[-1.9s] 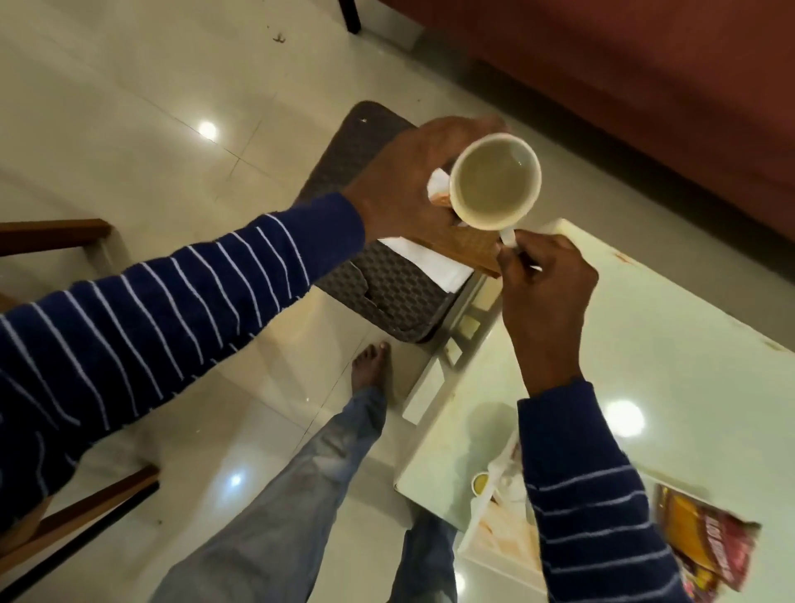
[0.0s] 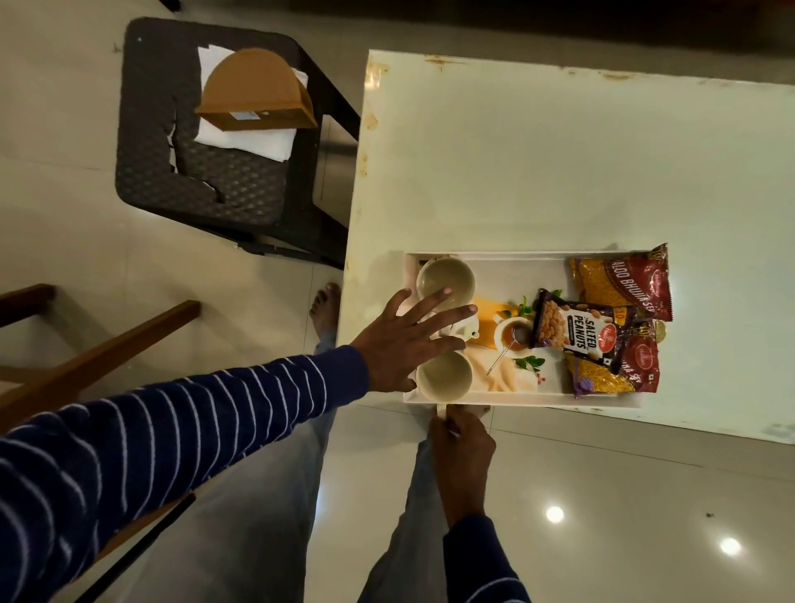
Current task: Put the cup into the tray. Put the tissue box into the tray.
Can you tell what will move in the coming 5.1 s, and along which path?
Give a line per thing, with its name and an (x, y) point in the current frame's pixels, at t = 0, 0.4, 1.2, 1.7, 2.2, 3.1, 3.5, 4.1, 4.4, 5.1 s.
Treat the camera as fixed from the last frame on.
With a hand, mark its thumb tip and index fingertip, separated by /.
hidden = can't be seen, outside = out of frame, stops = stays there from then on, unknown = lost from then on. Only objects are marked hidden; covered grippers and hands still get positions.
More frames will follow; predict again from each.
brown semicircular tissue holder: (255, 92) (255, 92) (243, 85) (250, 131) (243, 142) (230, 164) (230, 164) (230, 164) (230, 164) (229, 154)
stack of white tissues: (252, 132) (252, 132) (252, 132) (252, 132) (252, 132) (242, 100) (238, 101) (255, 115) (256, 105) (212, 168)
left hand: (413, 385)/(458, 336) (369, 356)/(402, 275) (204, 87)/(201, 89) (221, 155)/(209, 146) (222, 160)/(197, 131) (206, 174)/(192, 138) (173, 136)/(164, 104) (229, 110)/(206, 78) (225, 103)/(214, 80) (181, 153)/(170, 137)
right hand: (435, 415)/(433, 415) (461, 382)/(504, 361) (275, 81)/(301, 78) (284, 155)/(292, 146) (274, 78)/(318, 80) (270, 75)/(285, 78) (268, 112)/(267, 92) (275, 109)/(301, 88) (272, 95)/(291, 91) (224, 156)/(253, 151)

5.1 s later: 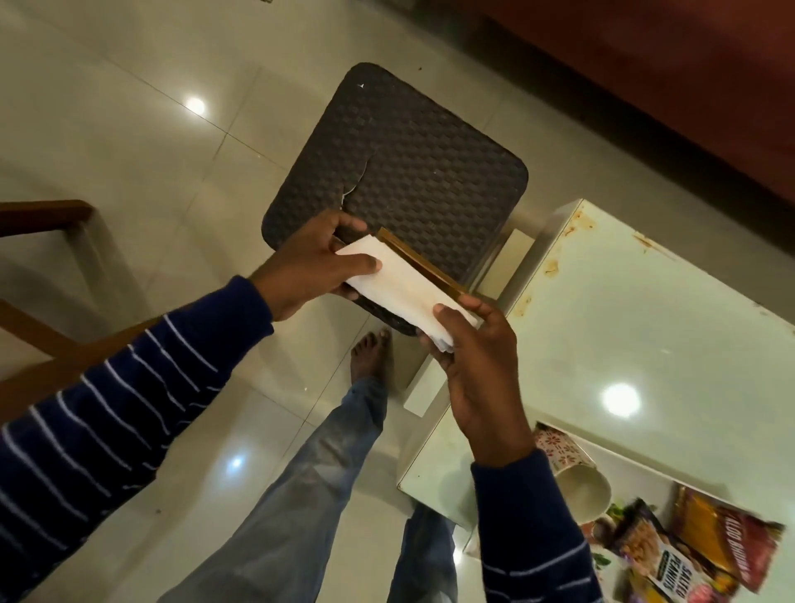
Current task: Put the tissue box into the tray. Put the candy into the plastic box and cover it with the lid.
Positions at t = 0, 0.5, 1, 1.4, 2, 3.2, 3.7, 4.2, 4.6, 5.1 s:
white mug with red floral pattern: (521, 549) (521, 549) (521, 549) (521, 549) (521, 549) (521, 549) (521, 549) (521, 549) (521, 549) (578, 550)
brown semicircular tissue holder: (420, 270) (416, 268) (413, 273) (484, 309) (671, 564) (603, 548) (605, 535) (605, 535) (605, 535) (662, 541)
stack of white tissues: (405, 290) (410, 273) (407, 278) (489, 327) outside (618, 568) (619, 555) (619, 555) (619, 555) (685, 564)
white rectangular serving tray: (615, 522) (615, 522) (615, 522) (615, 522) (615, 522) (615, 522) (615, 522) (615, 522) (606, 530) (657, 541)
left hand: (379, 259)/(367, 227) (383, 236)/(362, 221) (378, 285)/(401, 233) (455, 306)/(492, 268) (667, 526)/(738, 547) (630, 518)/(652, 533) (675, 541)/(741, 532) (494, 479)/(488, 475) (495, 480)/(488, 488) (560, 480)/(546, 485)
right hand: (438, 302)/(459, 295) (458, 304)/(462, 303) (418, 311)/(446, 266) (493, 362)/(533, 328) outside (597, 585)/(628, 573) outside outside outside/(739, 585) outside/(775, 599)

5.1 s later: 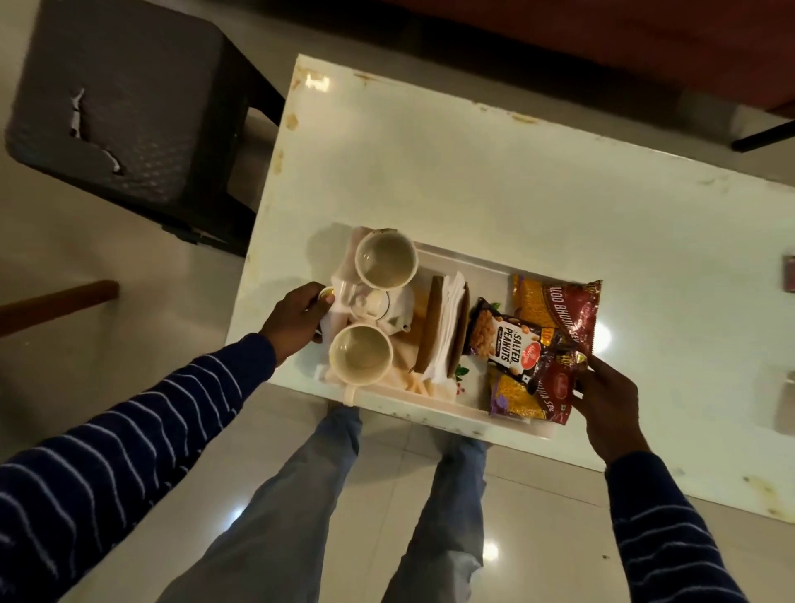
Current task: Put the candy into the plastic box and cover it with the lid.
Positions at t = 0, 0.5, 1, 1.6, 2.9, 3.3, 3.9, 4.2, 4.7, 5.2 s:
white mug with red floral pattern: (360, 352) (497, 324) (523, 323) stops
brown semicircular tissue holder: (445, 327) (570, 307) (590, 302) stops
stack of white tissues: (447, 327) (586, 306) (609, 301) stops
white rectangular serving tray: (450, 333) (574, 316) (600, 312) (601, 310) (609, 306) stops
clear plastic box: hidden outside outside outside outside outside outside outside (783, 416) (773, 410)
left hand: (330, 294)/(329, 309) (463, 268)/(462, 287) (485, 271)/(480, 290) (483, 271)/(471, 275) outside outside outside outside outside outside/(781, 373)
right hand: (576, 371)/(570, 355) (714, 362)/(704, 343) (727, 345)/(715, 328) (737, 332)/(730, 321) outside outside outside outside outside outside

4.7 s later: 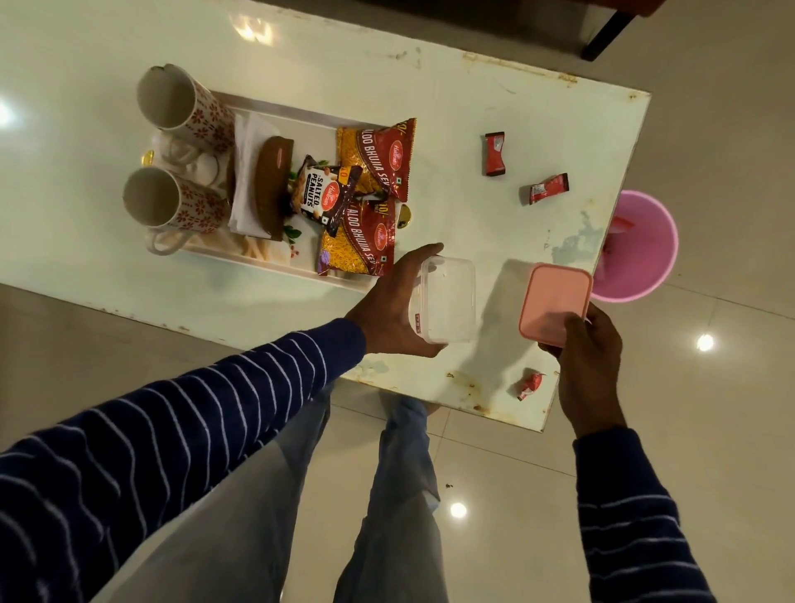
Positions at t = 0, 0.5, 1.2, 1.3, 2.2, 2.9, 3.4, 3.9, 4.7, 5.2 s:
clear plastic box: (443, 300) (441, 296) (438, 285) (439, 281) (440, 283) (449, 274) (450, 283) (448, 291) (439, 292) (441, 305)
pink plastic lid: (555, 305) (524, 307) (524, 307) (524, 307) (524, 307) (524, 307) (524, 307) (524, 307) (498, 296) (460, 312)
red wrapped candy: (548, 188) (548, 188) (532, 233) (541, 223) (454, 290) (454, 290) (454, 290) (454, 290) (450, 298) hidden
red wrapped candy: (494, 153) (494, 153) (494, 153) (494, 153) (486, 157) (442, 286) (442, 286) (442, 286) (431, 301) hidden
red wrapped candy: (529, 384) (529, 384) (529, 384) (529, 384) (529, 384) (529, 384) (526, 383) (435, 272) (429, 274) hidden
left hand: (445, 350)/(436, 254) (448, 344)/(427, 250) (442, 326)/(419, 244) (444, 323)/(420, 242) (442, 326)/(421, 246) (454, 320)/(435, 235) (455, 329)/(438, 244) (453, 329)/(435, 247) (447, 335)/(427, 254) (454, 346)/(435, 263)
right hand: (568, 321)/(562, 306) (567, 269)/(575, 249) (537, 240)/(525, 228) (530, 241)/(520, 228) (487, 202)/(482, 174) (523, 349)/(557, 334) (515, 373)/(521, 359) (457, 296)/(490, 270) (524, 306)/(508, 285) (483, 321)/(492, 289)

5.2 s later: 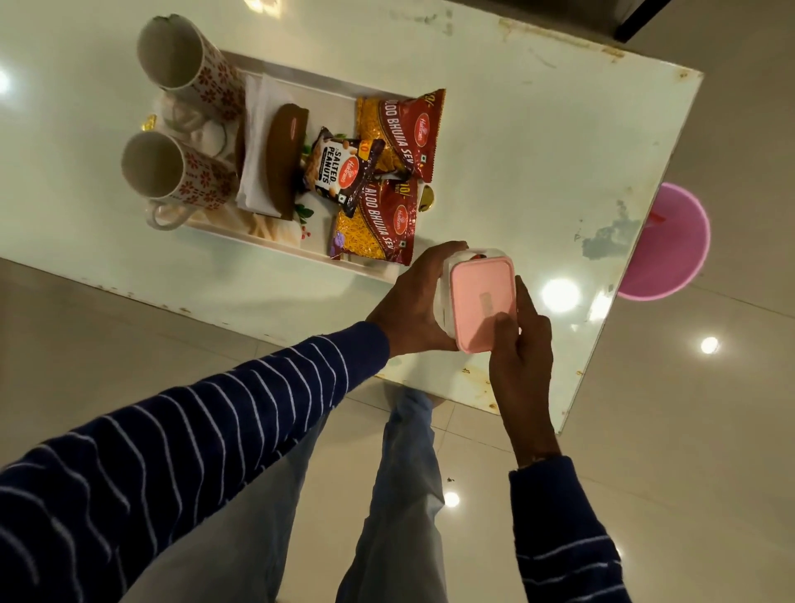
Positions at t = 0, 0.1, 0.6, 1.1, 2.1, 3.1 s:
clear plastic box: (462, 296) (460, 298) (467, 294) (476, 313) (474, 246) (481, 246)
pink plastic lid: (483, 303) (480, 295) (485, 290) (498, 312) (491, 239) (486, 244)
left hand: (476, 340)/(460, 249) (478, 340)/(461, 250) (477, 341)/(474, 252) (482, 359)/(497, 275) (478, 281)/(465, 231) (445, 288)/(464, 241)
right hand: (510, 314)/(520, 281) (500, 306)/(512, 279) (508, 299)/(526, 267) (554, 254)/(502, 267) (527, 224)/(506, 248) (520, 220)/(528, 214)

